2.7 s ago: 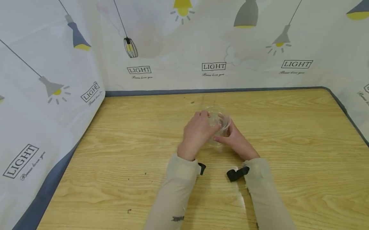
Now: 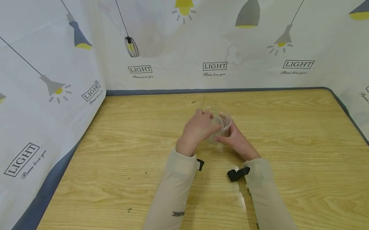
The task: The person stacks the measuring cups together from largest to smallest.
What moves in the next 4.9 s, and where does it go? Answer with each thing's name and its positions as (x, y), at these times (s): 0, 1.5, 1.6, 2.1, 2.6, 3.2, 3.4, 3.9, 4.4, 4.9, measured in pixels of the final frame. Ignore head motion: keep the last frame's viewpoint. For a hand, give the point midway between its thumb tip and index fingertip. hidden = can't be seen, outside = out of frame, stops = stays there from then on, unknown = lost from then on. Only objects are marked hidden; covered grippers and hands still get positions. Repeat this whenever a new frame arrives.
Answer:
left hand: (216, 122) (216, 116) (215, 115) (212, 114) (211, 115) (211, 115) (212, 115) (212, 119) stops

